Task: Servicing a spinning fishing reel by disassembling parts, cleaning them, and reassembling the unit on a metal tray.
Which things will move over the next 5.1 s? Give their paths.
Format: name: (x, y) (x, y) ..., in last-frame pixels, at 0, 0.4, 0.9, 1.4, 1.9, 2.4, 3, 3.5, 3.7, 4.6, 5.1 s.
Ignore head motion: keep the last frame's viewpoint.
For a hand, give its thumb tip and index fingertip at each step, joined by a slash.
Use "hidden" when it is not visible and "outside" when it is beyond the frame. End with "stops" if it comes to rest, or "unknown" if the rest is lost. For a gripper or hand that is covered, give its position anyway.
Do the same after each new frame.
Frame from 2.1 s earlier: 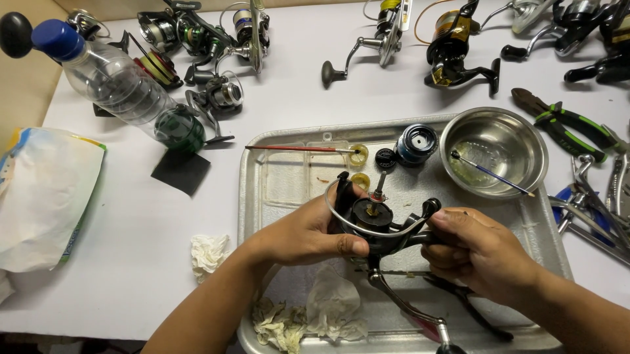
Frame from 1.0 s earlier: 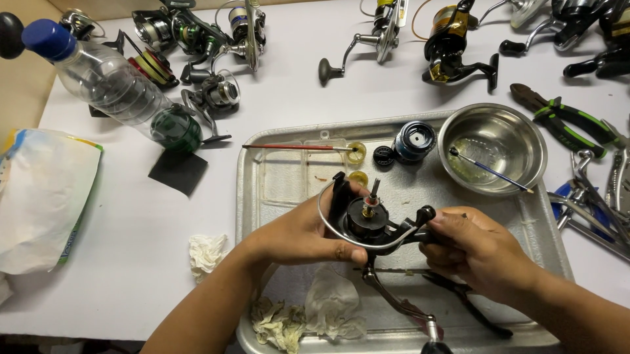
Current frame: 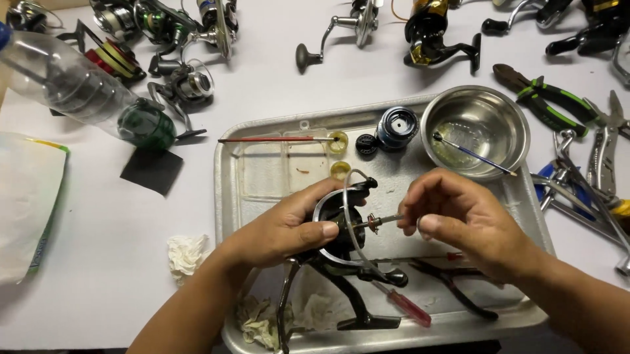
black spinning reel with silver bail wire: (330, 244) (341, 255) (343, 257) (344, 259) (344, 260) (344, 259) (344, 257) (343, 256) (343, 257) (356, 272) (354, 274)
left hand: (335, 226)/(361, 187) (354, 243)/(364, 220) (356, 251)/(365, 223) (357, 253)/(366, 225) (357, 253)/(365, 225) (357, 254)/(365, 224) (356, 252)/(364, 222) (356, 251)/(363, 222) (356, 249)/(365, 223) (349, 275)/(372, 258) (348, 276)/(373, 250)
right hand: (420, 225)/(408, 209) (399, 248)/(396, 232) (394, 249)/(394, 242) (394, 246)/(397, 245) (392, 245)/(400, 247) (391, 245)/(399, 246) (393, 245)/(397, 240) (385, 251)/(390, 237) (384, 252)/(390, 237) (384, 275)/(375, 250) (383, 279)/(374, 252)

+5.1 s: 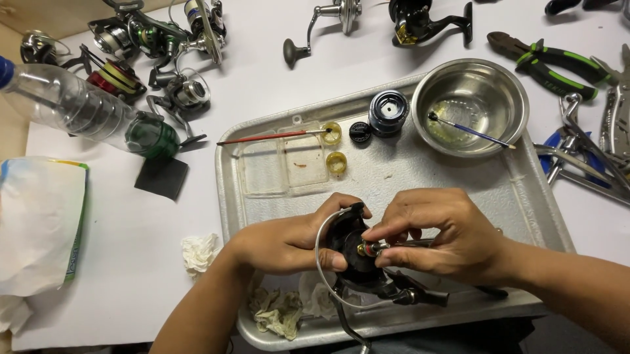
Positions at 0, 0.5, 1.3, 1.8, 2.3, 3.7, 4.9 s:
black spinning reel with silver bail wire: (350, 261) (350, 260) (322, 244) (285, 205) (290, 253) (360, 281) (358, 280)
metal tweezers: hidden hidden hidden (359, 252) (376, 243) (410, 236) (404, 239)
left hand: (343, 263)/(369, 236) (343, 263)/(367, 243) (310, 254)/(339, 193) (288, 184)/(299, 150) (288, 232)/(301, 205) (357, 268)/(361, 245) (353, 267)/(357, 244)
right hand: (376, 263)/(366, 238) (376, 264)/(366, 239) (404, 213)/(390, 202) (374, 275)/(382, 254) (389, 253)/(391, 247) (428, 242)/(409, 237) (419, 246)/(406, 241)

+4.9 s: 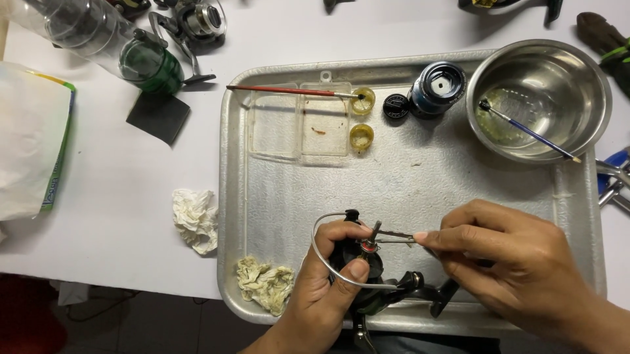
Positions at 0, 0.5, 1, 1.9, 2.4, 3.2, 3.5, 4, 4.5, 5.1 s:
black spinning reel with silver bail wire: (362, 277) (362, 279) (360, 279) (361, 281) (360, 279) (360, 282) (361, 286) (366, 288) (349, 283) (347, 271)
metal tweezers: (420, 240) (421, 240) (419, 241) (420, 244) (418, 244) (425, 239) (444, 229) (441, 245) (441, 249) (425, 261)
left hand: (360, 263)/(368, 236) (360, 263)/(372, 236) (358, 265)/(373, 237) (359, 266)/(374, 240) (361, 265)/(374, 240) (357, 267)/(371, 244) (357, 268)/(367, 247) (368, 269)/(366, 256) (372, 255)/(364, 261) (370, 244)/(356, 250)
right hand: (436, 251)/(423, 242) (436, 249)/(423, 242) (431, 251)/(422, 244) (434, 254)/(423, 249) (430, 255)/(421, 250) (436, 250)/(427, 241) (441, 238)/(430, 226) (385, 279)/(377, 251) (390, 274)/(389, 266) (390, 262)/(395, 257)

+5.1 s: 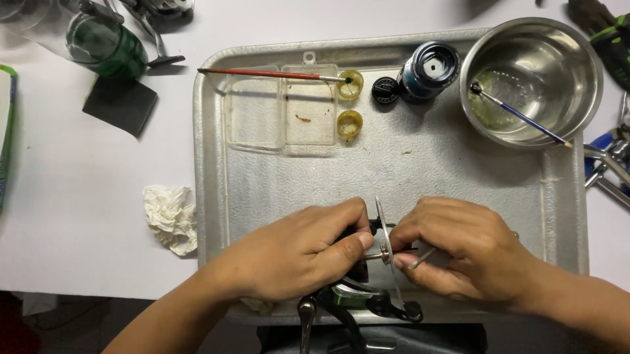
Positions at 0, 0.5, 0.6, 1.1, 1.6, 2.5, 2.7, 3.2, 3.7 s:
black spinning reel with silver bail wire: (346, 269) (347, 269) (349, 269) (358, 275) (360, 275) (352, 258) (345, 285) (338, 292) (342, 294)
metal tweezers: (428, 255) (434, 252) (432, 251) (428, 268) (422, 264) (503, 188) (473, 208) (432, 239) (417, 264)
left hand: (371, 240)/(355, 246) (370, 242)/(356, 248) (373, 244)/(359, 249) (383, 259)/(372, 255) (382, 258)/(375, 255) (368, 241)/(388, 215) (360, 281)/(379, 245) (347, 280)/(362, 272) (352, 277)/(363, 279)
right hand: (392, 258)/(396, 251) (389, 268)/(385, 243) (380, 271)/(380, 244) (388, 269)/(390, 264) (391, 270)/(404, 266) (469, 219)/(425, 186) (482, 208)/(402, 196) (443, 244)/(420, 230) (429, 258)/(416, 259)

